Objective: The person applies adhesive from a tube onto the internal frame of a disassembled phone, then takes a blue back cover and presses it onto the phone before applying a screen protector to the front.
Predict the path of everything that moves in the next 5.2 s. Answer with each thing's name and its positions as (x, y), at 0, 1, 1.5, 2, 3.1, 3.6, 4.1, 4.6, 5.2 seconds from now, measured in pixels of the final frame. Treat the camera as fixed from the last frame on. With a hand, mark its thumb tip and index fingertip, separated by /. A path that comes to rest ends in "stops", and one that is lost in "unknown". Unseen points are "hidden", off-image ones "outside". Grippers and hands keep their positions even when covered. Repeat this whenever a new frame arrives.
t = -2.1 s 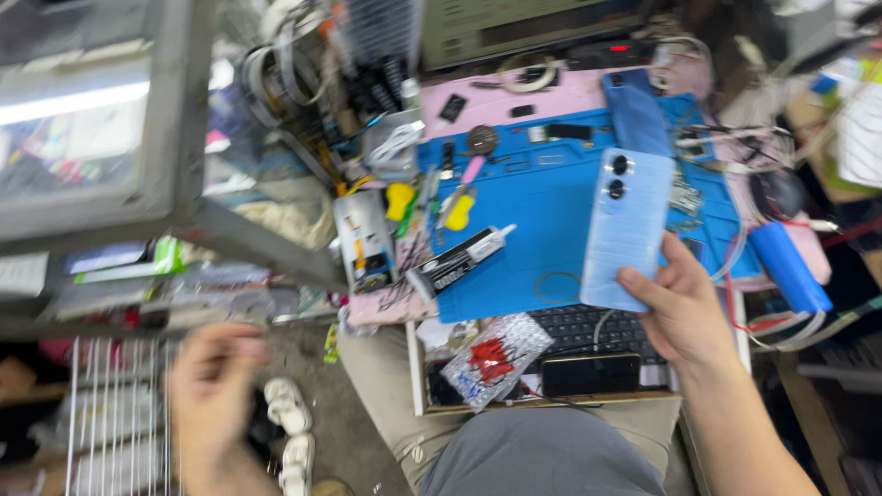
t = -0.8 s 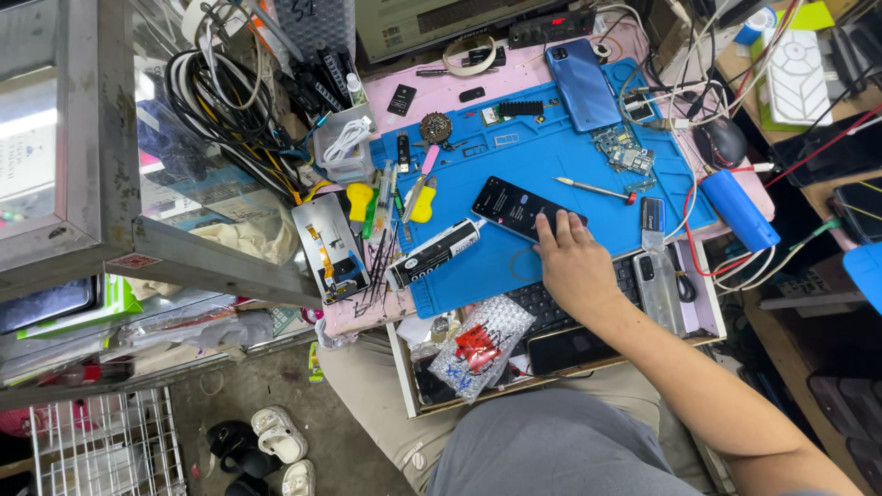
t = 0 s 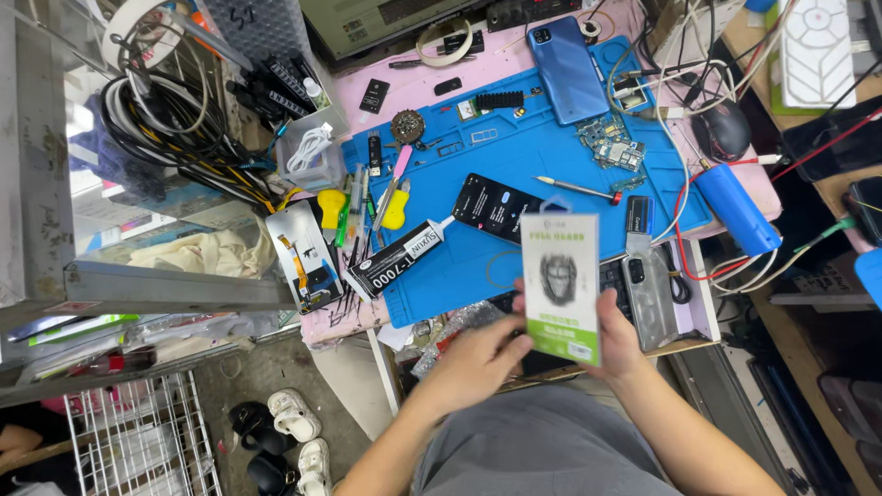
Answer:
light blue smartphone: (504, 212) (504, 212) (504, 212) (504, 212) (521, 225) (528, 230) (531, 237) stops
white and green screen protector package: (561, 288) (650, 357) (611, 347) (633, 408) (593, 380) (594, 382) (591, 379) (650, 402) (603, 397)
translucent white protective sleeve: hidden (485, 260) (541, 275) (586, 316) (573, 307) (577, 308) (577, 310) (607, 306) (523, 339)
black-edged glass screen protector: hidden (485, 258) (530, 270) (513, 212) (522, 225) (528, 233) (531, 237) stops
white printed backing sheet: hidden hidden hidden (513, 212) (522, 225) (528, 233) (531, 237) stops
black T-7000 adhesive tube: (400, 258) (400, 258) (400, 258) (400, 258) (400, 258) (400, 258) (400, 258) (400, 258) (457, 156)
left hand: (519, 335)/(521, 318) (428, 250)/(425, 235) (474, 300)/(491, 212) (466, 239)/(490, 165) (469, 249)/(487, 181) (479, 254)/(493, 197) (485, 265)/(487, 207) (468, 265)/(451, 193) (476, 182)/(455, 139)
right hand: (603, 294)/(534, 278) (615, 301)/(569, 299) (587, 296)/(588, 307) (617, 322)/(603, 262) (583, 308)/(585, 253) (591, 309)/(592, 256) (590, 305)/(594, 251) (627, 321)/(627, 271) (564, 333)/(553, 299)

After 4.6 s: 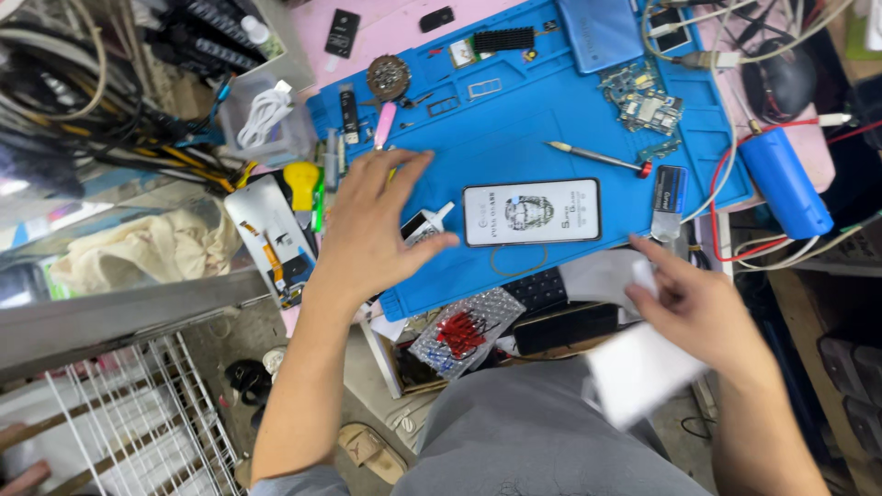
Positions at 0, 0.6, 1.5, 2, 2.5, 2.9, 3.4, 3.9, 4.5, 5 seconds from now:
white and green screen protector package: (644, 371) (593, 362) (500, 343) (509, 335) stops
translucent white protective sleeve: (606, 277) (513, 306) (442, 334) stops
black-edged glass screen protector: (532, 212) (532, 212) (532, 212) (521, 210) (535, 229) (610, 355) (617, 329) (592, 335) (585, 348) (583, 350)
white printed backing sheet: (532, 212) (532, 212) (532, 212) (521, 210) (535, 230) (610, 354) (617, 326) (593, 332) (585, 346) (583, 349)
black T-7000 adhesive tube: (418, 231) (439, 110) (425, 98) stops
red-capped precision screwdriver: (599, 157) (599, 157) (599, 157) (599, 157) (599, 157) (599, 157) (583, 140) stops
left hand: (453, 249)/(430, 163) (460, 141)/(433, 88) (508, 407)/(516, 383) (474, 217)/(439, 183) (481, 254)/(461, 200) (490, 452)/(523, 445) (418, 263)/(413, 225) (448, 200)/(440, 197) (454, 199)/(445, 207) (452, 201)/(443, 210)
right hand: (629, 297)/(632, 241) (558, 305)/(547, 267) (538, 325)/(498, 300) (550, 245)/(564, 176) (580, 238)/(587, 209) (640, 327)/(626, 311) (627, 272)/(634, 183) (602, 287)/(598, 205) (594, 299)/(602, 219) (592, 302)/(600, 224)

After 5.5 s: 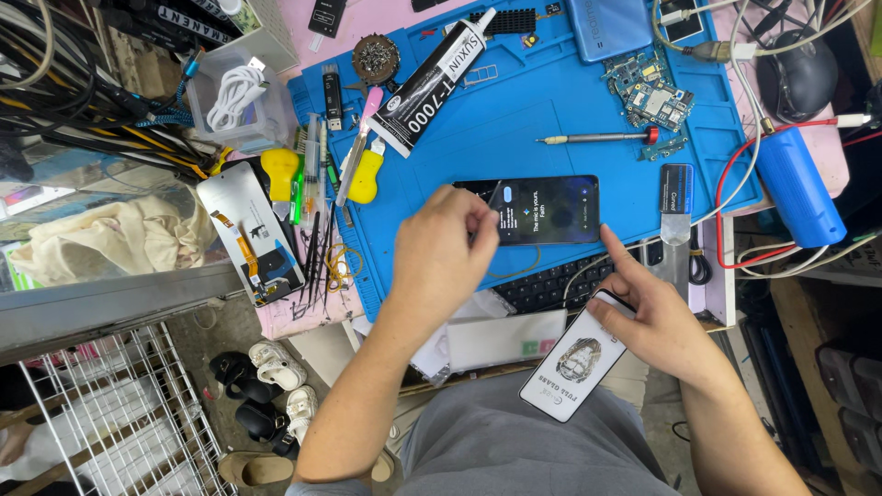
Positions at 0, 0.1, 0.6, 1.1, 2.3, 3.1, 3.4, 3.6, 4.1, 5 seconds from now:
black-edged glass screen protector: (577, 358) (576, 359) (726, 381) (640, 288) (530, 359) (519, 228) (528, 218) (526, 216) (516, 216) (515, 214)
white printed backing sheet: (577, 358) (576, 359) (726, 379) (639, 284) (614, 339) (564, 363) (577, 331) stops
thin clear screen film: (537, 211) (548, 213) (584, 234) hidden hidden hidden hidden hidden hidden hidden
left hand: (494, 218)/(483, 220) (520, 233)/(508, 231) (662, 305)/(639, 305) (549, 345)/(556, 338) (507, 329)/(517, 283) (497, 304)/(517, 208) (504, 276)/(535, 177) (504, 277)/(534, 177) (463, 272)/(461, 161) (492, 263)/(491, 175)
right hand: (592, 309)/(608, 229) (592, 309)/(607, 230) (762, 327)/(764, 281) (723, 259)/(725, 252) (595, 330)/(606, 310) (572, 363)/(558, 339) (585, 289)/(606, 204) (568, 264)/(575, 176) (566, 263)/(586, 187) (561, 259)/(576, 191)

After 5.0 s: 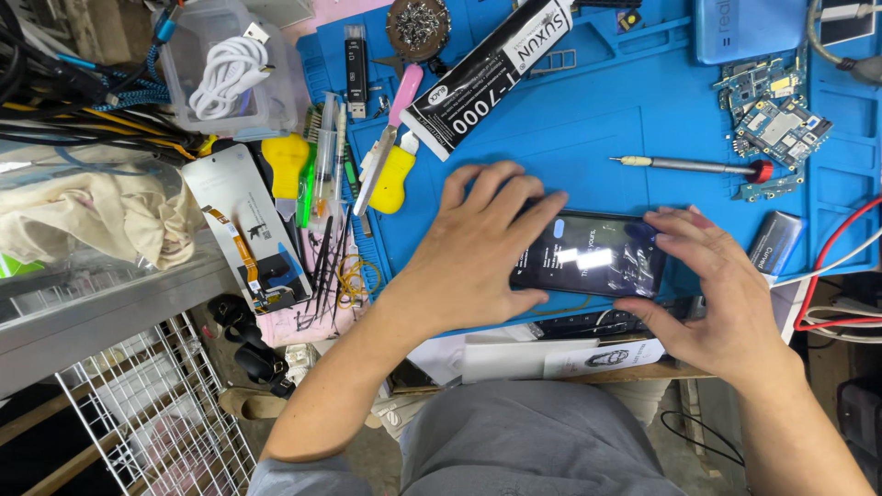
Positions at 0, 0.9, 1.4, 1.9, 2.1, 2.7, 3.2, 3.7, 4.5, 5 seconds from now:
left hand: (538, 302)/(559, 201) (542, 297)/(570, 208) (498, 302)/(507, 200) (493, 293)/(497, 203) (492, 289)/(495, 200) (489, 291)/(493, 198) (482, 298)/(495, 205) (482, 299)/(496, 206) (495, 298)/(474, 167) (488, 302)/(489, 178)
right hand: (618, 304)/(662, 237) (616, 304)/(665, 244) (619, 305)/(668, 243) (622, 298)/(670, 235) (625, 299)/(673, 233) (628, 299)/(671, 229) (631, 301)/(676, 222) (629, 302)/(672, 224) stops

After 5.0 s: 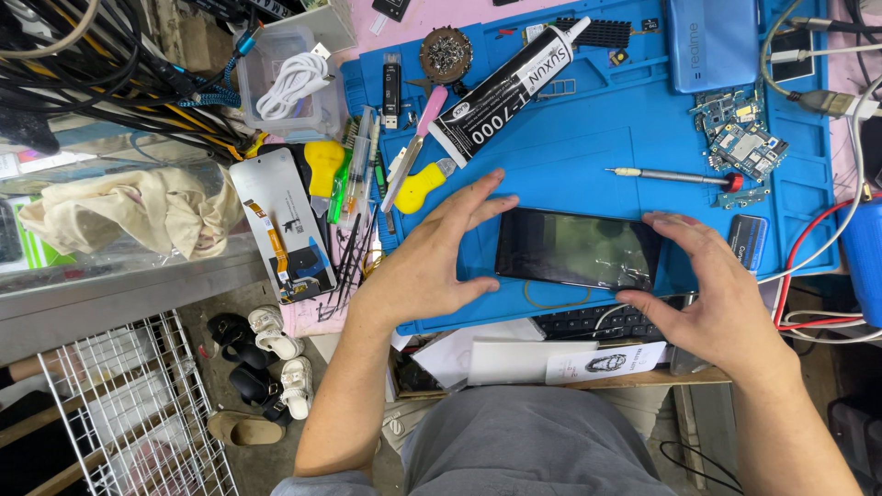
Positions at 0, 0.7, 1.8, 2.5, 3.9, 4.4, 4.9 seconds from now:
left hand: (497, 291)/(500, 175) (508, 280)/(504, 175) (507, 277)/(503, 177) (506, 277)/(504, 183) (504, 281)/(503, 184) (503, 288)/(510, 196) (512, 285)/(512, 201)
right hand: (623, 298)/(658, 220) (648, 299)/(662, 211) (650, 302)/(665, 213) (640, 304)/(667, 224) (643, 302)/(701, 205) (642, 310)/(726, 185) (640, 304)/(744, 200)

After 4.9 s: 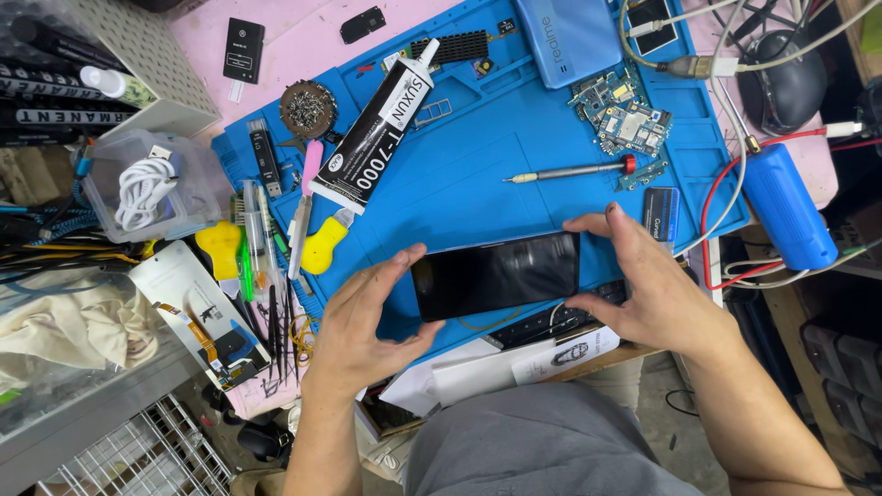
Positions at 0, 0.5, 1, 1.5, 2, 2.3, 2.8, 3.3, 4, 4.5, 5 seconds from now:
light blue smartphone: (496, 276) (513, 291) (521, 272) (516, 305) (497, 337) (498, 336) (491, 340) (488, 350) (485, 372) (495, 376) (502, 391)
black-edged glass screen protector: (496, 276) (513, 291) (521, 274) (516, 306) (497, 338) (498, 337) (490, 342) (488, 352) (485, 374) (495, 377) (502, 393)
left hand: (439, 322)/(403, 251) (450, 335)/(383, 264) (506, 359)/(408, 306) (466, 357)/(432, 265) (462, 346)/(452, 239) (460, 336)/(449, 248) (459, 323)/(445, 256) (458, 330)/(432, 279) (440, 341)/(425, 303) (444, 355)/(433, 316) (448, 369)/(441, 334)
right hand: (570, 307)/(619, 205) (635, 353)/(692, 189) (586, 343)/(552, 223) (562, 364)/(528, 235) (533, 385)/(508, 255) (532, 388)/(508, 260) (529, 389)/(507, 266) (523, 389)/(505, 281) (536, 395)/(509, 311) (538, 371)/(503, 326) (545, 362)/(516, 348)

